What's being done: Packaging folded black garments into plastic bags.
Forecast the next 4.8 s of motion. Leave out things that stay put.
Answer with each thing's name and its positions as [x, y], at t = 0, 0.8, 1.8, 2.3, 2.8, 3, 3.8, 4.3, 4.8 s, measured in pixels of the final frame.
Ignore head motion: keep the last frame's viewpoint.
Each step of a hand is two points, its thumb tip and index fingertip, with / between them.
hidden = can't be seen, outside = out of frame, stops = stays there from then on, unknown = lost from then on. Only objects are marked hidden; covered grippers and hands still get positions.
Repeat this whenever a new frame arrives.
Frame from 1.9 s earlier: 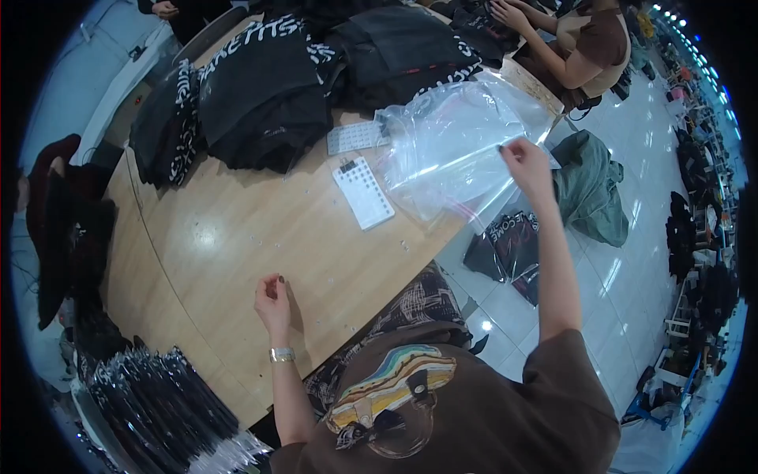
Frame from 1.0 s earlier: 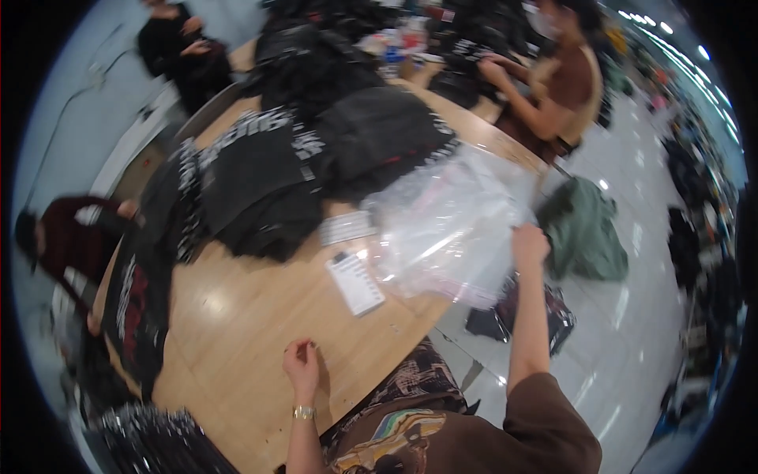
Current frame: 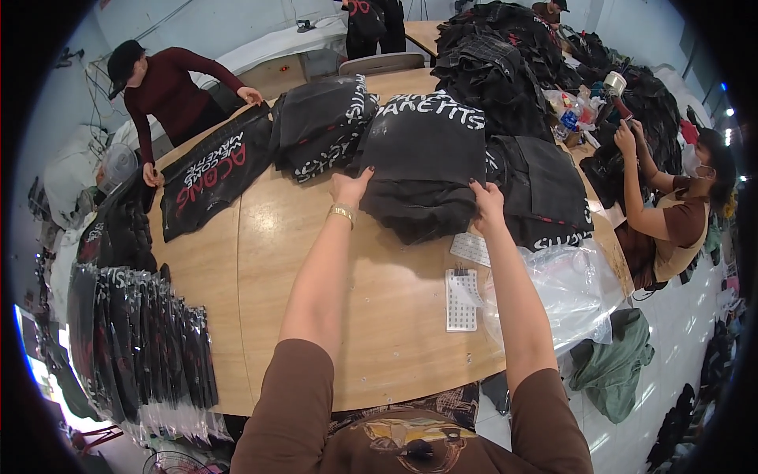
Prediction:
folded black shirt with white lettering: [424, 148] [332, 325] [330, 338] stops
clear plastic bag: [551, 290] [551, 290] [561, 288] [566, 249] [407, 204] [292, 256] [336, 313] [330, 311] [323, 305]
left hand: [368, 170]/[348, 182] [292, 338]/[276, 328] [559, 282]/[555, 279] [537, 171]/[538, 183] [296, 268]/[302, 261] [345, 319]/[344, 313] [277, 336]/[282, 327] [322, 318]/[320, 315] [324, 342]/[324, 339]
right hand: [472, 178]/[471, 183] [506, 316]/[511, 315] [555, 321]/[573, 321] [598, 328]/[603, 325] [393, 145]/[306, 164] [370, 195]/[306, 216] [380, 293]/[394, 303] [372, 287]/[393, 269] [384, 312]/[387, 289]

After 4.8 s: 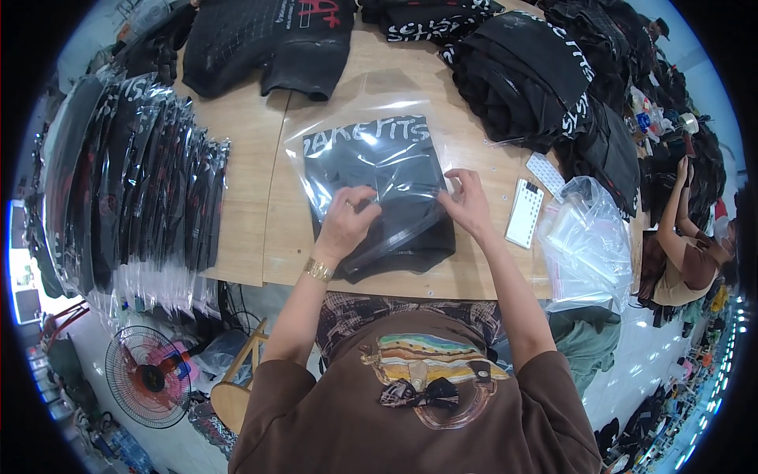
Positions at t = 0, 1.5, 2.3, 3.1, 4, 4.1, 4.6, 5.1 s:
folded black shirt with white lettering: [379, 199] [379, 199] [379, 199] [379, 199] [379, 199] [379, 199] [378, 158] [387, 141]
clear plastic bag: [370, 172] [358, 87] [371, 103] [375, 101] [368, 130] [370, 146] [375, 137] [381, 125]
left hand: [370, 210]/[374, 207] [323, 113]/[302, 100] [329, 138]/[304, 106] [325, 141]/[310, 131] [310, 206]/[314, 209] [311, 230]/[315, 232] [309, 209]/[312, 217] [357, 209]/[349, 191]
right hand: [441, 197]/[450, 174] [427, 119]/[424, 120] [400, 151]/[403, 150] [359, 155]/[356, 146] [453, 186]/[453, 187] [460, 209]/[459, 210] [462, 199]/[460, 201] [447, 202]/[453, 188]

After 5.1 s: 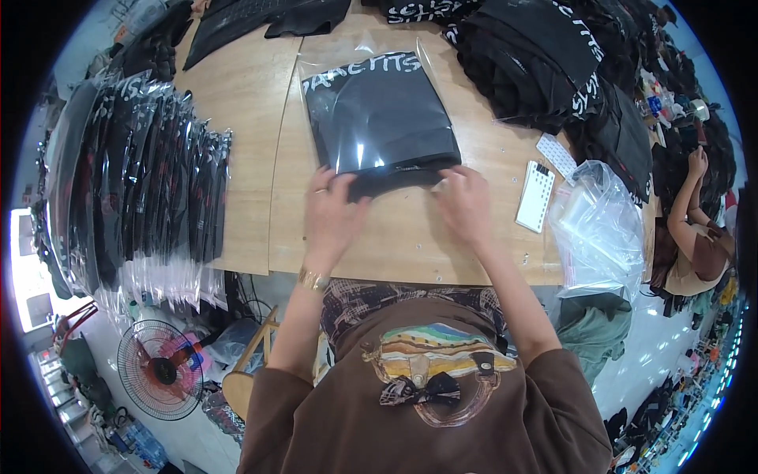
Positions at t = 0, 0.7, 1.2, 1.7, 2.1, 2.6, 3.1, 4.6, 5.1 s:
folded black shirt with white lettering: [381, 124] [369, 98] [371, 98] [375, 121] [370, 119] [368, 93] [369, 114] [381, 129] [381, 129]
clear plastic bag: [377, 109] [363, 86] [367, 85] [371, 105] [365, 107] [368, 98] [373, 124] [386, 145] [387, 143]
left hand: [358, 196]/[348, 179] [343, 116]/[340, 115] [347, 121]/[348, 96] [330, 166]/[326, 155] [310, 174]/[310, 179] [307, 167]/[311, 173] [326, 220]/[326, 226] [336, 242]/[337, 260] [332, 237]/[339, 248]
right hand: [452, 185]/[457, 171] [380, 132]/[381, 120] [378, 111]/[373, 104] [401, 187]/[407, 174] [444, 149]/[442, 154] [450, 134]/[449, 141] [468, 178]/[467, 181] [352, 254]/[348, 248] [406, 235]/[404, 230]

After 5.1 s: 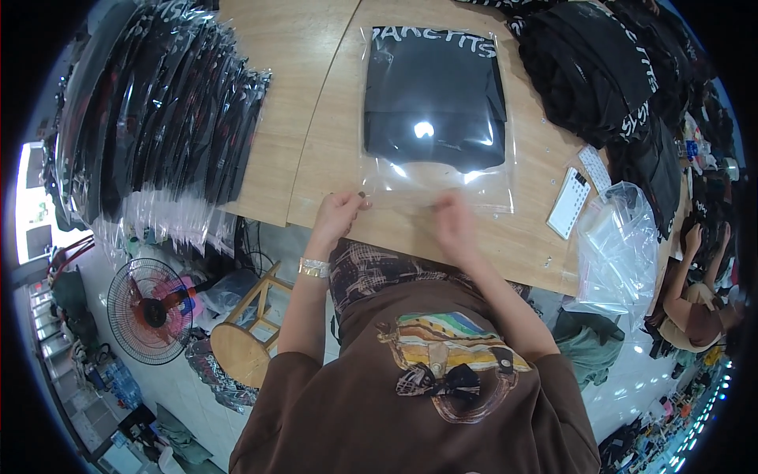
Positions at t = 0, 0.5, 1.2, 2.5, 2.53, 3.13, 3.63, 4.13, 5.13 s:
folded black shirt with white lettering: [434, 100] [434, 100] [442, 95] [438, 137] [439, 138] [438, 150] [431, 154] [428, 154] [554, 204]
clear plastic bag: [436, 116] [435, 116] [444, 106] [439, 144] [440, 145] [438, 155] [432, 157] [428, 156] [555, 204]
left hand: [361, 198]/[366, 211] [343, 187]/[338, 178] [330, 147]/[332, 144] [341, 214]/[345, 209] [342, 218]/[346, 213] [343, 235]/[344, 232] [345, 216]/[344, 221] [347, 230]/[338, 223] [332, 181]/[316, 163]
right hand: [439, 211]/[438, 206] [664, 296]/[677, 293] [551, 181]/[554, 175] [521, 236]/[519, 231] [520, 239]/[519, 234] [515, 252]/[512, 245] [511, 218]/[511, 223] [514, 218]/[519, 208] [583, 219]/[594, 216]

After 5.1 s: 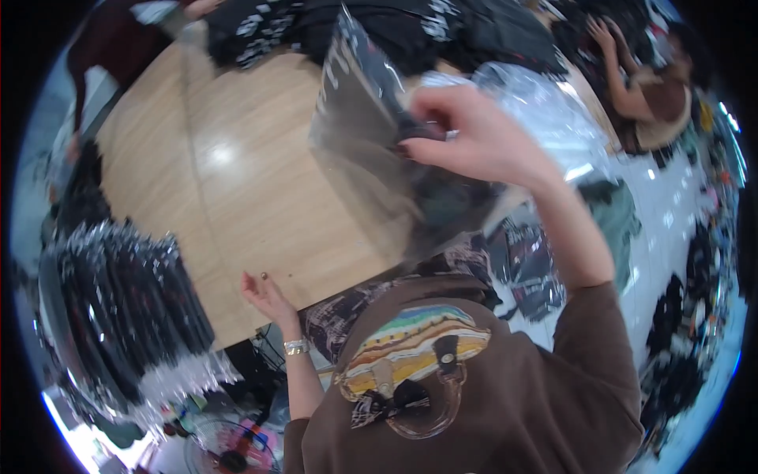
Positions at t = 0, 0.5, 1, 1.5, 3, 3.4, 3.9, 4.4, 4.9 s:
folded black shirt with white lettering: [397, 160] [645, 255] [544, 264] [544, 264] [544, 264] [544, 264] [544, 264] [544, 264] hidden
clear plastic bag: [397, 160] [645, 255] [544, 264] [544, 264] [544, 264] [544, 264] [544, 264] [544, 264] hidden
folded black shirt with white lettering: [379, 24] [379, 24] [379, 24] [379, 24] [379, 24] [379, 24] [379, 24] [379, 24] outside
clear plastic bag: hidden [533, 139] [533, 139] [538, 137] [547, 128] [536, 138] [550, 129] [496, 117] [181, 211]
left hand: [264, 278]/[246, 273] [273, 243]/[252, 233] [367, 218]/[359, 201] [528, 183]/[529, 177] [573, 179]/[574, 177] [531, 177]/[529, 171] [564, 116]/[559, 121] [391, 49]/[400, 57] [130, 277]/[135, 269]
right hand: [419, 151]/[435, 135] [672, 263]/[676, 259] [547, 241]/[547, 243] [551, 181]/[548, 182] [571, 165]/[556, 166] [561, 177]/[560, 178] [550, 165]/[573, 170] [605, 205]/[608, 200] [418, 15]/[430, 21]

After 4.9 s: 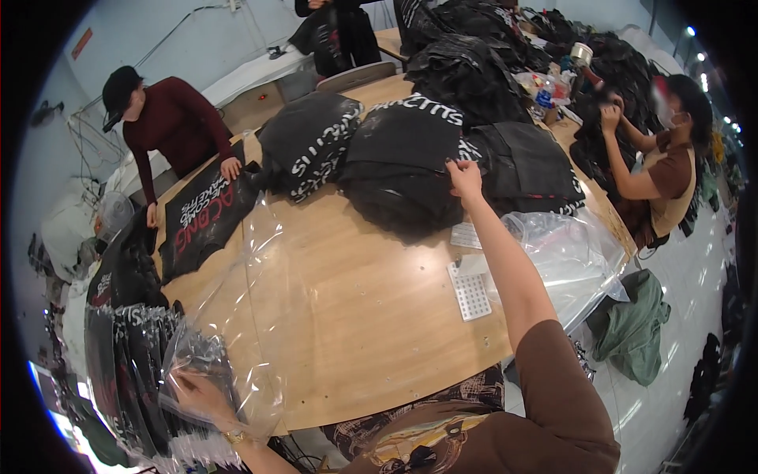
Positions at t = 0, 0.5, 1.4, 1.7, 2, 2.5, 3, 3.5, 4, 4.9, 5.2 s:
folded black shirt with white lettering: [405, 145] [405, 150] [415, 166] [395, 172] [368, 263] [383, 327] [363, 351] [370, 343] stops
clear plastic bag: [237, 326] [348, 319] [280, 298] [280, 298] [280, 298] [252, 319] [239, 313] [236, 302] [229, 307] [284, 250] [284, 252]
left hand: [187, 367]/[192, 362] [377, 354]/[368, 354] [349, 177]/[348, 188] [330, 182]/[323, 187] [318, 305]/[312, 312] [282, 356]/[257, 350] [277, 342]/[253, 335] [264, 323]/[244, 323] [267, 350]/[246, 337] [290, 296]/[282, 292] [283, 298]/[274, 293]
right hand: [447, 163]/[458, 166] [437, 159]/[449, 165] [443, 183]/[448, 177] [440, 186]/[444, 180] [422, 250]/[424, 247] [428, 303]/[431, 288] [338, 378]/[320, 355] [357, 311]/[353, 282] [295, 319]/[279, 299] [365, 240]/[366, 232] [365, 259]/[365, 244]

